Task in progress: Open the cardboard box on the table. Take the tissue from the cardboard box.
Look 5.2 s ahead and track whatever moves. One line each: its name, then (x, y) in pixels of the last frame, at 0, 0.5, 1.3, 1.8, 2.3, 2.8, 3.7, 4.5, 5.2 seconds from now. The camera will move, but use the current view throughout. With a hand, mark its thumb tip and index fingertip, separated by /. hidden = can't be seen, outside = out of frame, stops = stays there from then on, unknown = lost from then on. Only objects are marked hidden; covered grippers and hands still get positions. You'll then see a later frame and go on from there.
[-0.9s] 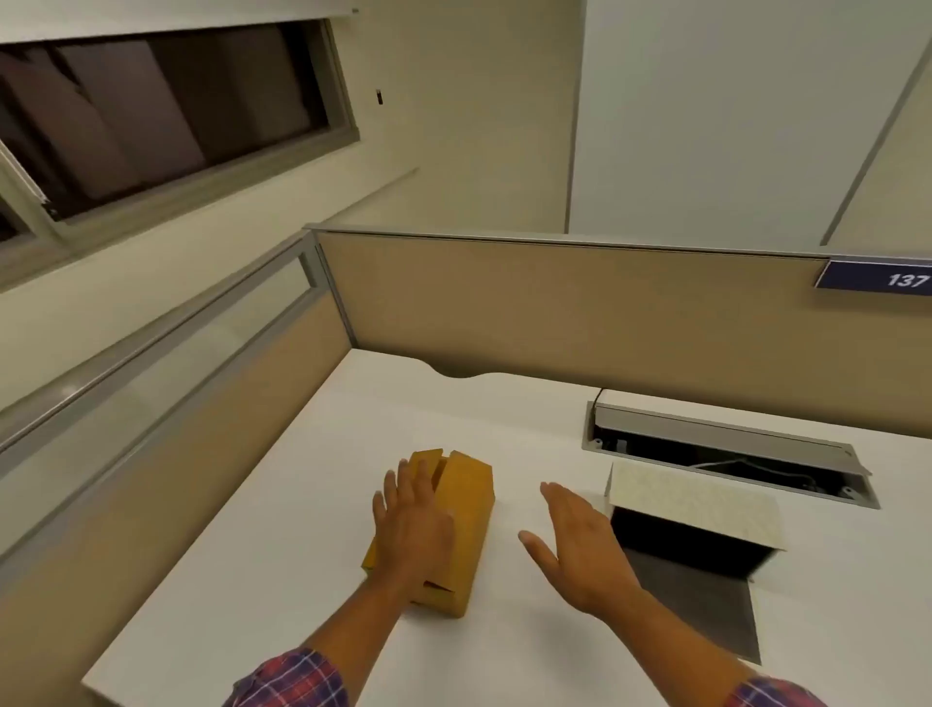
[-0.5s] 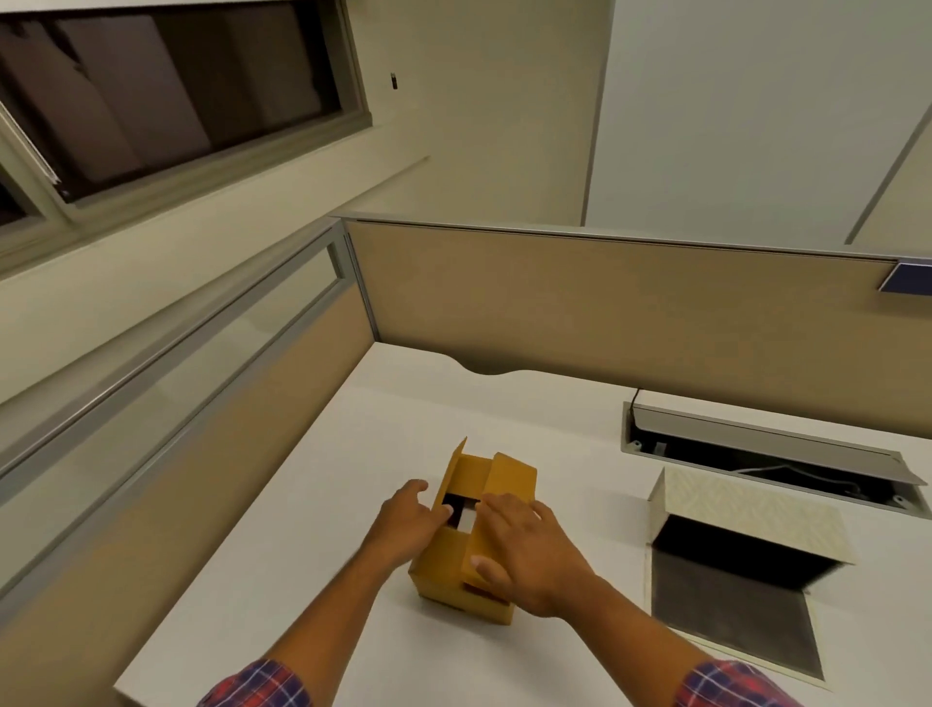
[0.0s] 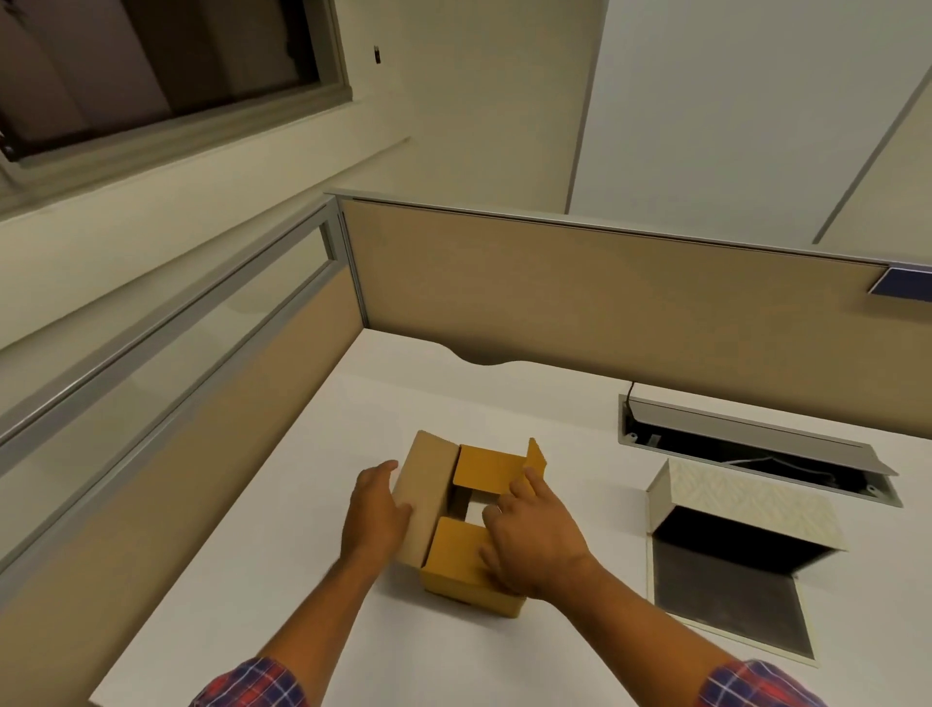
brown cardboard box: (469, 528) (487, 531) (481, 550) (486, 550) (485, 549) (483, 546) (487, 541) (480, 544) (447, 527)
stack of white tissues: (476, 513) (476, 513) (476, 513) (476, 513) (476, 513) (497, 519) (505, 526) (482, 494) (570, 482)
left hand: (409, 504)/(397, 470) (433, 491)/(435, 518) (428, 595)/(422, 494) (437, 589)/(424, 492) (500, 519)/(466, 479) (518, 544)/(477, 531) (526, 524)/(491, 534) (478, 478)/(485, 491) (561, 484)/(566, 468)
right hand: (482, 544)/(509, 530) (477, 548)/(498, 538) (499, 500)/(513, 454) (507, 481)/(526, 454) (518, 507)/(532, 463) (520, 549)/(534, 497) (529, 546)/(549, 493) (534, 505)/(555, 474) (563, 569)/(655, 486)

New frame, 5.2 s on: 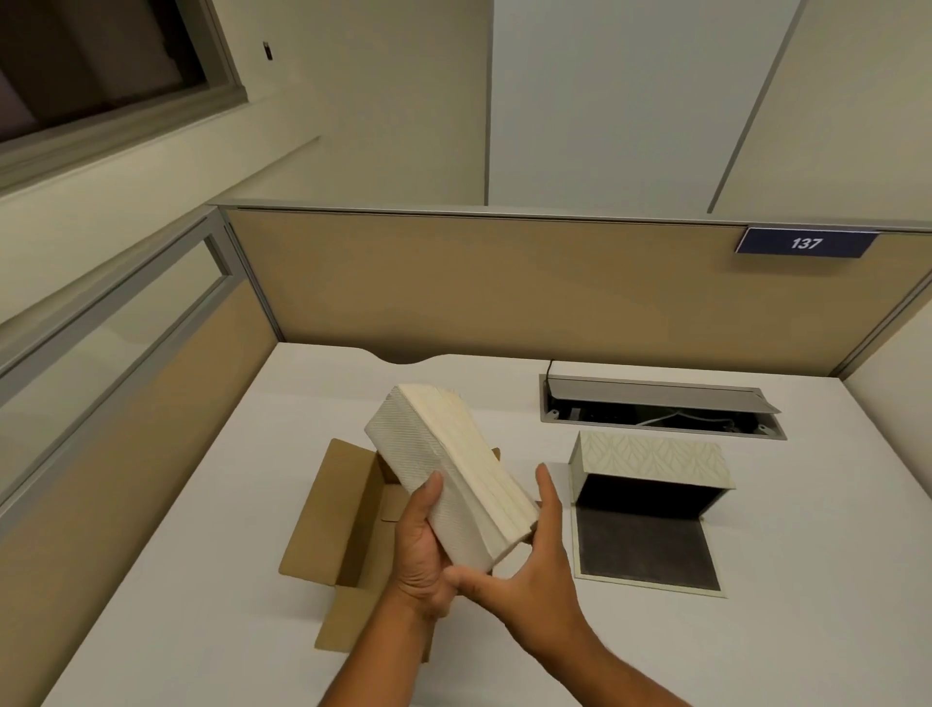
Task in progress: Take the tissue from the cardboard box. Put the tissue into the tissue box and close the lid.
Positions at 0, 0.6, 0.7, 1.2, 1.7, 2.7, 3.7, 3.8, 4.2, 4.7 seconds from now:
stack of white tissues: (451, 474) (637, 544) (655, 562) (661, 533) (652, 521) (669, 519) hidden hidden hidden hidden
patterned cream tissue box with hinged lid: (648, 499) (648, 499) (648, 499) (648, 499) (648, 499) (663, 480) (668, 528) (666, 531) (664, 537) (673, 536)
left hand: (454, 476)/(469, 458) (573, 511)/(570, 516) (587, 531)/(581, 540) (605, 515)/(610, 516) (596, 498)/(598, 506) (597, 479)/(605, 463) (606, 533)/(592, 553) (606, 537)/(586, 550) (604, 548)/(586, 555) (618, 539)/(575, 500)
right hand: (453, 561)/(539, 463) (702, 568)/(695, 554) (714, 584)/(703, 578) (713, 515)/(710, 528) (701, 499)/(697, 517) (741, 485)/(734, 483) (748, 557)/(752, 608) (744, 561)/(746, 609) (736, 571)/(747, 618) (741, 571)/(762, 544)

